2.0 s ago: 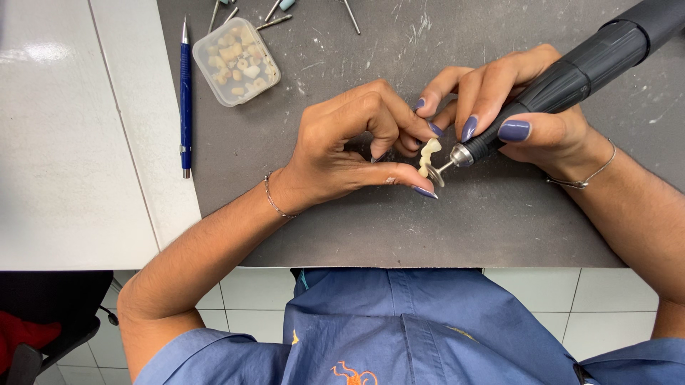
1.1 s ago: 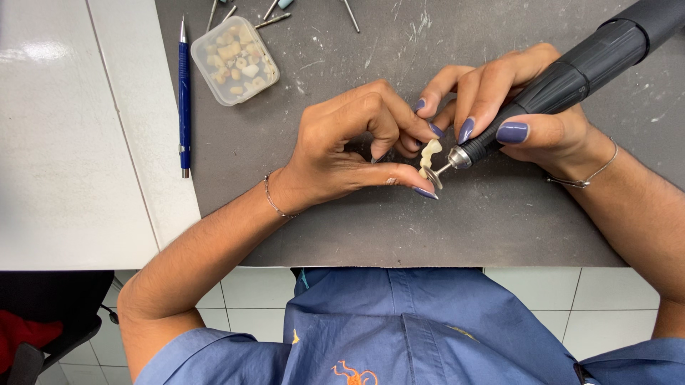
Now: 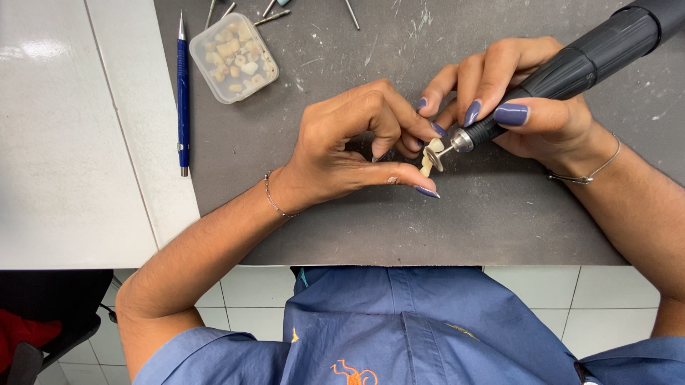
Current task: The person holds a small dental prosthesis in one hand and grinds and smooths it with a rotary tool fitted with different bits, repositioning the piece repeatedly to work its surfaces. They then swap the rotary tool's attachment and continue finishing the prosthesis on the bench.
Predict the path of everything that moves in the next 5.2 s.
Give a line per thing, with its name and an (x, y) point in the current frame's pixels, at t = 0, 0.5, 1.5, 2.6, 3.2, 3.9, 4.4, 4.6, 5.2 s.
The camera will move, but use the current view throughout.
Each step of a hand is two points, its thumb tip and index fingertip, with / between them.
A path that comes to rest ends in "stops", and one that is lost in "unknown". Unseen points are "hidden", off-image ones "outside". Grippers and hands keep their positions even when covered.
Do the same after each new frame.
black rotary tool: (581, 62) (582, 63) (581, 60) (584, 54) (579, 58) (608, 43) (569, 81) (560, 83) (579, 58)
four-tooth dental bridge: (429, 157) (429, 156) (428, 154) (428, 148) (428, 147) (408, 109) (403, 95) (409, 97) (429, 73)
left hand: (427, 181)/(373, 149) (426, 183)/(371, 148) (427, 181)/(371, 149) (428, 173)/(370, 148) (429, 172)/(371, 147) (417, 117)/(408, 91) (408, 100)/(370, 75) (407, 104)/(377, 90) (398, 91)/(402, 65)
right hand: (502, 116)/(486, 120) (508, 107)/(494, 115) (499, 103)/(480, 112) (510, 82)/(485, 97) (492, 94)/(478, 106) (551, 13)/(498, 34) (441, 80)/(478, 30) (437, 86)/(470, 41) (457, 55)/(489, 7)

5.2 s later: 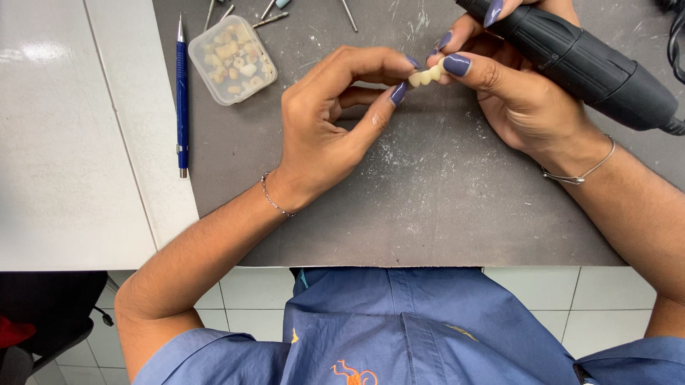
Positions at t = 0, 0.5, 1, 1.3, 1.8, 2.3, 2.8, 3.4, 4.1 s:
black rotary tool: (576, 59) (566, 71) (554, 77) (548, 77) (573, 66) (590, 49) (590, 48) (578, 43) (570, 47)
four-tooth dental bridge: (427, 75) (422, 83) (414, 99) (409, 103) (396, 82) (392, 76) (398, 81) (415, 104) (414, 113)
left hand: (396, 93)/(399, 66) (402, 98)/(407, 71) (411, 110)/(415, 77) (414, 115)/(421, 80) (399, 92)/(383, 46) (398, 90)/(383, 36) (401, 94)/(380, 45) (411, 112)/(399, 80) (419, 119)/(399, 103)
right hand: (455, 56)/(486, 9) (446, 71)/(472, 25) (437, 88)/(459, 37) (433, 89)/(454, 42) (507, 38)/outside (514, 5)/(476, 10) (498, 22)/(475, 24) (488, 43)/(471, 58) (486, 59)/(469, 75)

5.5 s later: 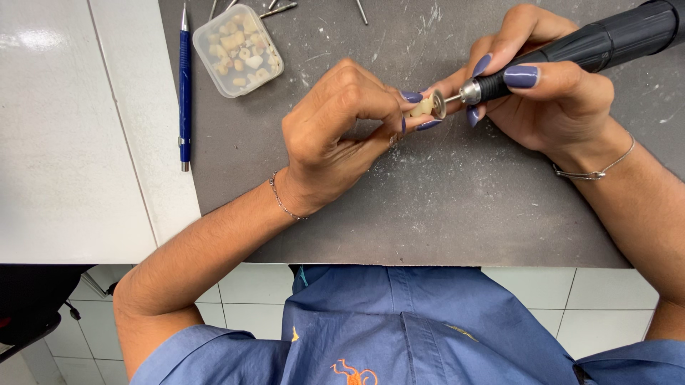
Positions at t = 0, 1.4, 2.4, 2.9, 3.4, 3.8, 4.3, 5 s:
black rotary tool: (589, 47) (581, 51) (582, 48) (582, 48) (581, 52) (579, 53) (580, 58) (580, 64)
four-tooth dental bridge: (423, 108) (418, 105) (422, 110) (420, 107) (414, 99) (414, 99) (412, 94) (410, 93)
left hand: (417, 114)/(391, 122) (416, 113)/(389, 121) (416, 124)/(393, 132) (416, 120)/(393, 128) (412, 110)/(385, 112) (411, 111)/(383, 110) (408, 107)/(380, 106) (407, 103)/(379, 105)
right hand: (505, 63)/(484, 71) (499, 64)/(480, 65) (503, 64)/(481, 67) (504, 66)/(483, 66) (499, 68)/(481, 58) (499, 70)/(481, 59) (502, 82)/(492, 64) (502, 85)/(493, 61)

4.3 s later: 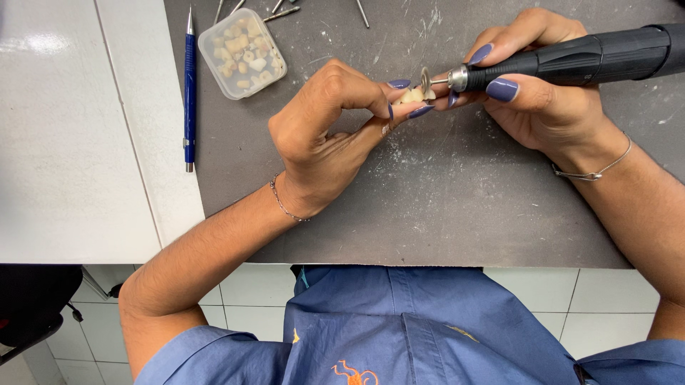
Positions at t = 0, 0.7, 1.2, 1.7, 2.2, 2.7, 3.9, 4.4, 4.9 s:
black rotary tool: (578, 60) (578, 66) (591, 49) (611, 37) (614, 44) (608, 50) (598, 54) (596, 55) (589, 111)
four-tooth dental bridge: (412, 95) (411, 94) (408, 77) (411, 84) stops
small single tooth crown: hidden hidden hidden hidden outside (366, 38) hidden (395, 72) (395, 82)
left hand: (409, 109)/(382, 107) (408, 104)/(380, 106) (405, 88)/(390, 72) (384, 71)/(380, 13) (347, 48)/outside (364, 43)/(365, 20) (389, 73)/(391, 55) (388, 84)/(391, 64) (376, 88)/(387, 57)
right hand: (501, 83)/(491, 66) (501, 86)/(493, 63) (520, 43)/(508, 33) (546, 12)/(519, 32) (543, 13)/(516, 33) (529, 17)/(514, 24) (519, 29)/(514, 31) (520, 38)/(516, 27) (499, 93)/(512, 61)

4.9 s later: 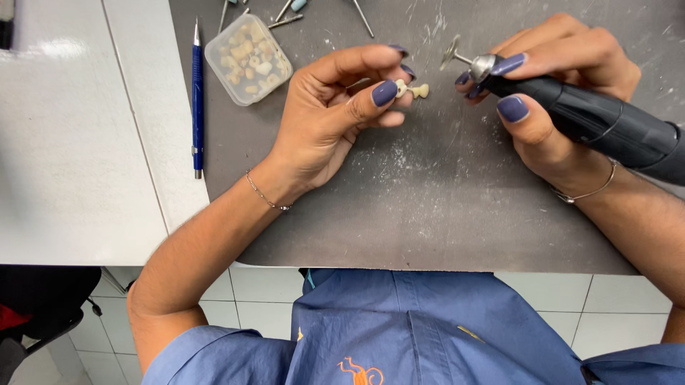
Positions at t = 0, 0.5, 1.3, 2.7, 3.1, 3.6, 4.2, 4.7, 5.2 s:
black rotary tool: (599, 118) (588, 140) (592, 146) (572, 171) (568, 180) (556, 188) (554, 191) stops
small single tooth crown: (400, 88) (407, 97) (409, 103) (422, 120) stops
left hand: (381, 94)/(392, 62) (391, 108)/(393, 78) (400, 117)/(393, 30) (404, 129)/(402, 62) (406, 128)/(395, 86) (403, 128)/(390, 90) (405, 126)/(386, 99) stops
right hand: (505, 100)/(520, 66) (492, 132)/(510, 93) (490, 140)/(511, 97) (471, 161)/(496, 125) (467, 164)/(493, 131) (456, 160)/(484, 137) stops

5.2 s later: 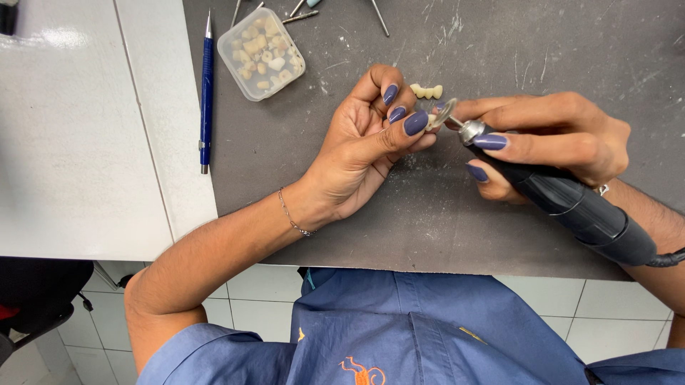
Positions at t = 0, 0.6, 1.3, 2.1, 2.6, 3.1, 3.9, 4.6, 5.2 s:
black rotary tool: (563, 197) (561, 197) (548, 205) stops
left hand: (415, 126)/(394, 102) (414, 123)/(390, 103) (409, 123)/(400, 76) (410, 124)/(404, 71) (418, 133)/(410, 73) stops

